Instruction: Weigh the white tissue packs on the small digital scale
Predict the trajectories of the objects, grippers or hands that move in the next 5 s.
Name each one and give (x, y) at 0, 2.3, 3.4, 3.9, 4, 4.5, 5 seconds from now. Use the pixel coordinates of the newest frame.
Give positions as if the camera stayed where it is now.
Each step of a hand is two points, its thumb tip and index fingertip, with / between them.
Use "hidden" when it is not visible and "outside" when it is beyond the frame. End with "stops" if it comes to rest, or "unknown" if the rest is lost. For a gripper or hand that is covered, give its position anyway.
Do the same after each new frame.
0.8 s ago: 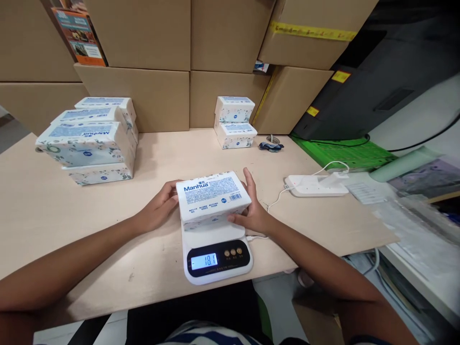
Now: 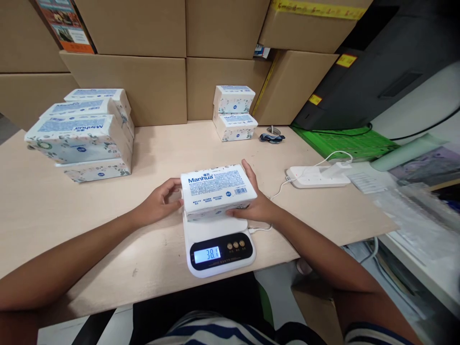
white Manhua tissue pack: (217, 192) (227, 183) (188, 171) (154, 135) (152, 134) (149, 132) (145, 132)
left hand: (187, 203)/(191, 182) (167, 169)/(182, 169) (149, 166)/(154, 157) (159, 172)/(159, 162) (159, 173)/(160, 163) (160, 173)/(163, 164) (159, 172)/(164, 165)

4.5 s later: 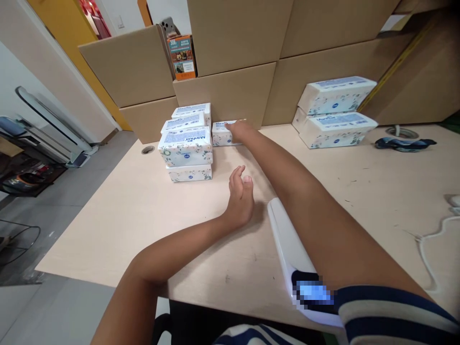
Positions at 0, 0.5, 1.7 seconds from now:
right hand: (227, 145)/(226, 126) (222, 143)/(224, 128) (316, 117)/(325, 120)

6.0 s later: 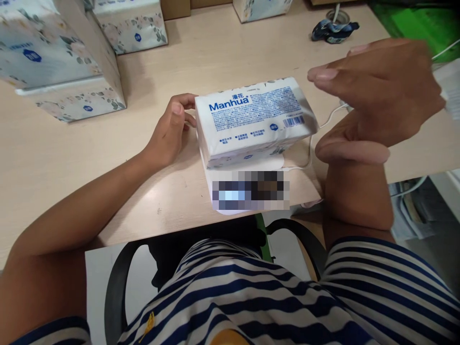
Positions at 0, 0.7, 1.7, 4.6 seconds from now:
white Manhua tissue pack: (253, 120) hidden outside outside
right hand: (349, 165)/(279, 85) (358, 131)/(301, 54) outside outside

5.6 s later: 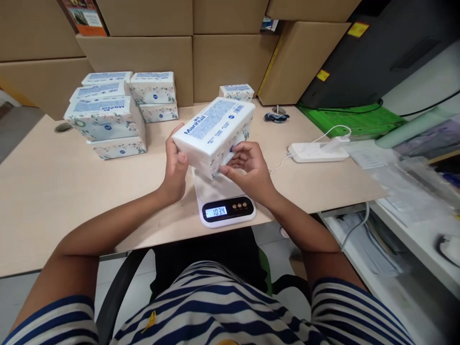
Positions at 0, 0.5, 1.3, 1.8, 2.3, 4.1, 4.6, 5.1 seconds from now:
white Manhua tissue pack: (214, 134) (226, 159) (228, 159) (229, 158) (229, 158) (229, 158) (224, 160) (164, 125)
left hand: (181, 158)/(186, 127) (196, 164)/(201, 146) (194, 168)/(205, 152) (183, 155)/(208, 155) (183, 153)/(208, 154) (179, 156)/(194, 144) (199, 189)/(185, 141) (184, 156)/(170, 128)
right hand: (217, 174)/(226, 158) (234, 177)/(255, 123) (239, 187)/(241, 131) (246, 185)/(253, 123) (247, 186)/(255, 123) (246, 187)/(252, 124) (230, 184)/(245, 134) (178, 136)/(180, 115)

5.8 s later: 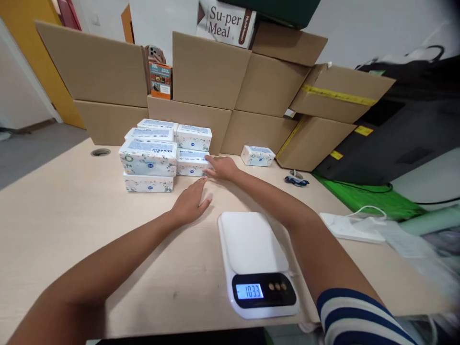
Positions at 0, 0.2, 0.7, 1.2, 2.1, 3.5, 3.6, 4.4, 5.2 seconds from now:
white Manhua tissue pack: (257, 155) (257, 155) (254, 158) (227, 192) (256, 220) (271, 221) (271, 221) (217, 150) (198, 146)
left hand: (210, 198)/(206, 178) (208, 197)/(205, 181) (207, 199)/(207, 187) (209, 188)/(205, 180) (237, 243)/(227, 191) (232, 252)/(228, 186) (231, 258)/(229, 186) (208, 184)/(199, 164) (215, 206)/(209, 189)
right hand: (209, 168)/(211, 158) (243, 153)/(246, 154) (250, 159)/(254, 155) (231, 211)/(223, 182) (285, 252)/(275, 190) (341, 229)/(306, 179) (335, 233)/(307, 179) (223, 172)/(228, 142) (233, 185)/(233, 169)

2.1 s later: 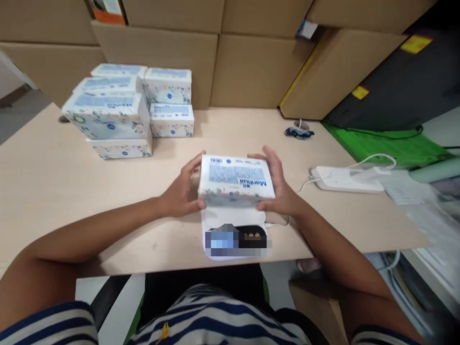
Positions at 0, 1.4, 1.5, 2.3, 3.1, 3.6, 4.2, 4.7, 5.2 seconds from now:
white Manhua tissue pack: (236, 180) (246, 181) (246, 181) (190, 100) (168, 98) stops
small white digital scale: (234, 222) (234, 222) (234, 222) (234, 222) (234, 222) (219, 201) (222, 180) (228, 186) (228, 186)
left hand: (207, 205)/(201, 152) (201, 213)/(202, 146) (199, 219)/(202, 146) (184, 146)/(173, 122) (196, 170)/(191, 152) (196, 164)/(195, 155) (199, 164)/(201, 162) (192, 170)/(203, 164) (192, 170)/(203, 165)
right hand: (255, 210)/(257, 146) (318, 184)/(295, 129) (310, 189)/(296, 129) (198, 129)/(205, 88) (214, 144)/(216, 126) (221, 187)/(230, 157) (238, 160)/(232, 151) (257, 170)/(248, 169) (252, 172)/(251, 167)

